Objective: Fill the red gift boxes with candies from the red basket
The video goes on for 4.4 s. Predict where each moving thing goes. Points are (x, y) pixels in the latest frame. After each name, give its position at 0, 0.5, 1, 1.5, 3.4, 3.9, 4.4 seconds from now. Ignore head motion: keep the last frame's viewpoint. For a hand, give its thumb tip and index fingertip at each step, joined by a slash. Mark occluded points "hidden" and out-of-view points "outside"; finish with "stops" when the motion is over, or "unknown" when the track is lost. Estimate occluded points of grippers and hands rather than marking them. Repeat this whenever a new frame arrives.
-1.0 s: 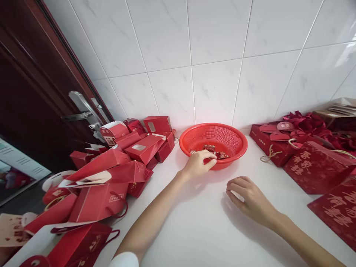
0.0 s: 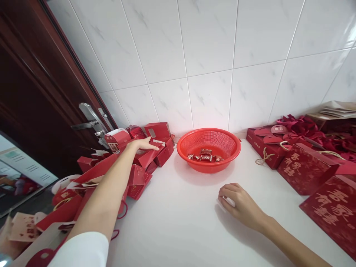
red gift box with oval window: (149, 152) (206, 159) (224, 181) (216, 196) (213, 183) stops
left hand: (159, 145)/(152, 141) (210, 163)/(204, 130) (233, 191)/(217, 152) (213, 168)/(207, 179) unknown
right hand: (221, 195)/(220, 203) (232, 183)/(226, 178) (245, 166)/(243, 178) (234, 174)/(238, 191) (235, 168)/(232, 176) (227, 141)/(226, 146) (219, 141)/(219, 142)

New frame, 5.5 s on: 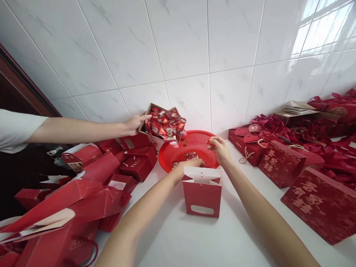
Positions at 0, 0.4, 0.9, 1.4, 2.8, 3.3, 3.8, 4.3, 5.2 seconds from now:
bunch of red candy packets with yellow print: hidden hidden (202, 149) (207, 149) (199, 147) (213, 144) (210, 163) (208, 165) (204, 170)
right hand: (209, 139)/(211, 140) (208, 139)/(211, 139) (206, 140)/(207, 141) (207, 137)/(209, 138) (201, 137)/(201, 135) (210, 140)/(209, 144) (207, 164)/(206, 165) (205, 166)/(201, 167) (206, 170)/(204, 171)

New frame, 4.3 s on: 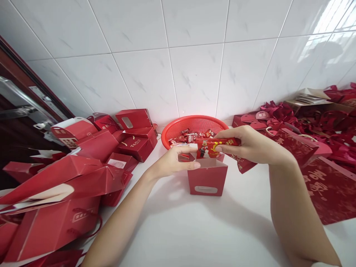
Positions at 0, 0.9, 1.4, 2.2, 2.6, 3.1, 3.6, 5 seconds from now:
bunch of red candy packets with yellow print: (217, 148) (210, 153) (213, 148) (209, 148) (209, 151) (209, 155) (209, 155) hidden
left hand: (201, 166)/(203, 152) (201, 162)/(202, 163) (203, 165)/(205, 155) (203, 166)/(207, 154) (204, 166)/(206, 153) (203, 165)/(208, 155) (200, 160)/(207, 150) (198, 157)/(201, 154)
right hand: (216, 149)/(210, 150) (214, 153)/(211, 154) (212, 130)/(215, 131) (197, 138)/(199, 141) (211, 137)/(204, 131) (218, 138)/(215, 138) (219, 141)/(214, 140) (212, 149)/(222, 158)

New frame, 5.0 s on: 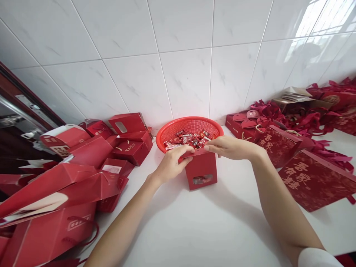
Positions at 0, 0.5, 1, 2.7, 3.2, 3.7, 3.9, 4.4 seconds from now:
red gift box with oval window: (201, 170) (201, 168) (255, 145) (265, 150) stops
red gift box with wedding couple picture: hidden hidden hidden hidden hidden (125, 153) (184, 200) (196, 183)
right hand: (205, 148)/(214, 156) (209, 152)/(219, 153) (273, 130)/(280, 139) (211, 194)/(213, 202) (206, 197)/(207, 203) (208, 189)/(206, 186) (208, 192)/(204, 172) (207, 186)/(203, 174)

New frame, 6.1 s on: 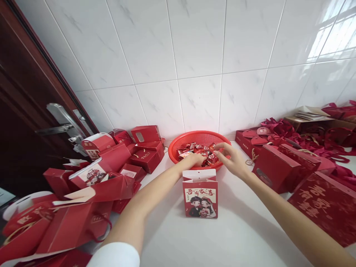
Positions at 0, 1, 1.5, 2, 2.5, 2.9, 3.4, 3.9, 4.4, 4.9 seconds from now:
handful of red and white wrapped candies: hidden (199, 139) (203, 145) (204, 146) (205, 141) (206, 142) (207, 144) (207, 145) (214, 140) (213, 142)
left hand: (204, 166)/(208, 162) (205, 136)/(202, 142) (203, 137)/(202, 140) (203, 136)/(199, 142) (207, 142)/(203, 139) (201, 134)/(202, 140) (199, 137)/(198, 139) (203, 140)/(203, 143) (201, 152)/(203, 153) (197, 151)/(196, 151)
right hand: (214, 151)/(213, 150) (200, 152)/(203, 150) (205, 152)/(203, 148) (203, 149)/(204, 145) (204, 145)/(206, 143) (205, 143)/(207, 143) (203, 149)/(206, 147) (204, 145)/(207, 145) (210, 139)/(213, 141) (208, 140)/(212, 143)

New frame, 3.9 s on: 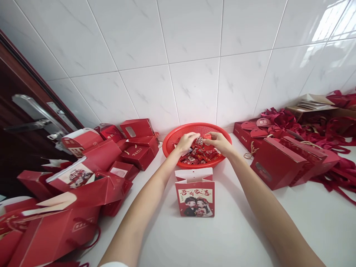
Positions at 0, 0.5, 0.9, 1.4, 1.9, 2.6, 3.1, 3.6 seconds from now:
handful of red and white wrapped candies: (203, 139) (211, 133) stops
left hand: (198, 134)/(199, 137) (197, 146)/(199, 148) (193, 145)/(192, 145) unknown
right hand: (200, 140)/(204, 140) (206, 132)/(210, 135) (205, 133)/(209, 136) (204, 134)/(205, 135) (204, 135)/(205, 135) (205, 133)/(206, 133) (206, 133)/(207, 132) (208, 131)/(209, 131)

